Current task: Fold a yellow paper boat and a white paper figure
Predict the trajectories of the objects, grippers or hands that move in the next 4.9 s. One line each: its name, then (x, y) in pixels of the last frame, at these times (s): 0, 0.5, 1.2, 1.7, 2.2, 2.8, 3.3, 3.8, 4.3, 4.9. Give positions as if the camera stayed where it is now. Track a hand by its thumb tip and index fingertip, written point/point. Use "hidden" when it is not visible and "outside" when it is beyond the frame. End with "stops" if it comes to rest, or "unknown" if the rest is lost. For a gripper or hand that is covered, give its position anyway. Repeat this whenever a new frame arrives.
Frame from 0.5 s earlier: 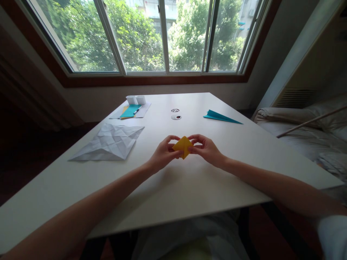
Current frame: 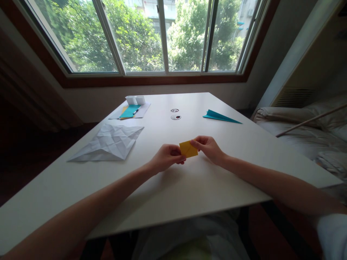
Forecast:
yellow folded paper boat: (188, 149) (185, 147) (186, 153) (187, 154) (186, 155) (188, 157) (188, 155) (189, 156) stops
left hand: (187, 158)/(186, 156) (186, 157)/(185, 153) (182, 151)/(182, 152) (182, 150)/(182, 152) (182, 150)/(181, 152) (180, 152)/(179, 154) (179, 153)/(181, 147) (181, 152)/(183, 152) (183, 152)/(184, 153) (186, 151)/(186, 153)
right hand: (191, 142)/(192, 146) (191, 144)/(189, 144) (190, 148)/(184, 147) (191, 149)/(185, 144) (192, 149)/(190, 149) (196, 149)/(192, 149) (197, 150)/(192, 149) (194, 149)/(190, 148) (194, 150)/(190, 151) (192, 152)/(188, 151)

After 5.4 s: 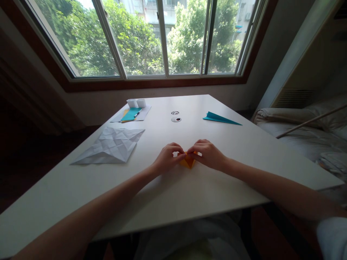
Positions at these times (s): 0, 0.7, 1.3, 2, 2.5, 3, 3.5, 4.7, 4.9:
yellow folded paper boat: (189, 160) (188, 142) (186, 147) (189, 149) (190, 149) (190, 151) (190, 155) (183, 156) (183, 151)
left hand: (187, 155)/(186, 156) (182, 151)/(183, 145) (186, 152)/(187, 149) (189, 157)/(189, 158) (189, 155)/(188, 160) (188, 155)/(187, 160) (189, 157)/(186, 162) (186, 151)/(183, 155) (183, 149)/(182, 152)
right hand: (190, 155)/(188, 156) (194, 140)/(195, 140) (190, 147)/(190, 147) (191, 144)/(192, 145) (189, 150)/(187, 149) (190, 148)/(189, 149) (189, 148)/(189, 148) (192, 141)/(192, 145) (191, 146)/(189, 140)

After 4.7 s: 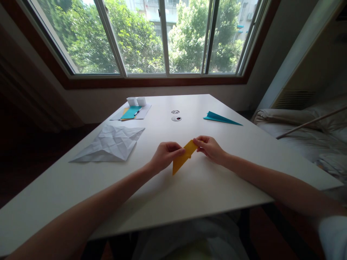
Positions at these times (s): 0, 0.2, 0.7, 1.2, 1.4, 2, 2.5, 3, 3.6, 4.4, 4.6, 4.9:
left hand: (187, 150)/(184, 154) (185, 148)/(183, 151) (181, 149)/(182, 149) (176, 152)/(177, 155) (176, 153)/(177, 157) (175, 148)/(177, 149) (178, 155)/(176, 152) (178, 155)/(176, 153) (175, 153)/(175, 151) (169, 146)/(172, 146) (166, 142)/(169, 142) (162, 141)/(164, 141)
right hand: (194, 140)/(193, 144) (193, 145)/(191, 139) (194, 148)/(191, 144) (191, 153)/(186, 144) (189, 155)/(183, 152) (187, 159)/(187, 157) (187, 156)/(187, 156) (186, 156)/(186, 155) (199, 144)/(196, 143) (197, 150)/(195, 151) (191, 146)/(190, 147) (182, 155)/(184, 152)

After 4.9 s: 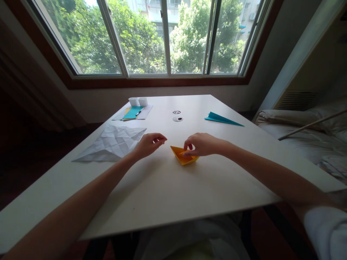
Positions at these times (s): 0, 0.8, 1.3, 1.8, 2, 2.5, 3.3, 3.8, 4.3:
yellow folded paper boat: (185, 156) (222, 122) (225, 123) stops
creased white paper sheet: (112, 143) (112, 143) (112, 143) (112, 143) (112, 143) (112, 143) (186, 156) (184, 159) (184, 160)
left hand: (165, 141)/(166, 141) (163, 143)/(165, 143) (164, 142)/(165, 143) (160, 142)/(162, 144) (152, 137)/(152, 138) (115, 134)/(114, 134) (180, 162)/(182, 150) (182, 158)/(181, 145) (179, 157)/(177, 139)
right hand: (185, 156)/(187, 153) (221, 122)/(223, 121) (223, 121)/(226, 120) (205, 130)/(205, 132) (201, 143)/(200, 144) (203, 147)/(199, 148) (194, 153)/(188, 147) (189, 162)/(184, 143) (188, 158)/(186, 139)

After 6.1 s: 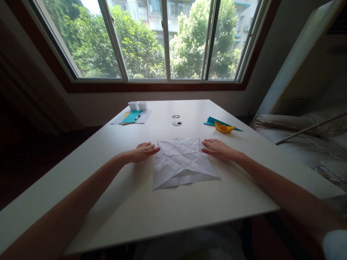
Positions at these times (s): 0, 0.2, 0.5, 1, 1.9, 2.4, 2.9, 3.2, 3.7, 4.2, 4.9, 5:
creased white paper sheet: (182, 160) (183, 160) (182, 158) (174, 151) (183, 149) (182, 158) (181, 159) (177, 161) (179, 150) (183, 145) (187, 144) (186, 143)
right hand: (201, 150)/(201, 143) (199, 152)/(199, 143) (199, 153)/(200, 143) (201, 140)/(199, 138) (208, 144)/(203, 146) (195, 159)/(190, 157) (199, 175)/(189, 154) (217, 182)/(197, 153) (209, 164)/(199, 150) (207, 160)/(197, 151) (204, 145)/(202, 147) (205, 145)/(202, 147)

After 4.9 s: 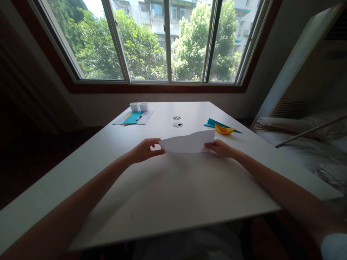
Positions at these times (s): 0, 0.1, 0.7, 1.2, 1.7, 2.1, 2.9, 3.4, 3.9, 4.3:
creased white paper sheet: (187, 143) (187, 142) (185, 146) (184, 148) (183, 156) (183, 158) (183, 157) (183, 157) (187, 157) (186, 150)
left hand: (165, 153)/(166, 148) (165, 152)/(167, 149) (166, 154)/(162, 139) (164, 154)/(169, 147) (179, 157)/(177, 155) (182, 160)/(182, 149) (173, 167)/(168, 147) (162, 164)/(160, 145) (167, 149)/(166, 145) (162, 142)/(159, 139)
right hand: (204, 145)/(202, 147) (204, 144)/(202, 147) (203, 146)/(204, 134) (201, 149)/(199, 145) (191, 156)/(188, 155) (186, 158)/(182, 148) (195, 163)/(196, 145) (201, 162)/(201, 143) (201, 158)/(200, 140) (217, 126)/(203, 130)

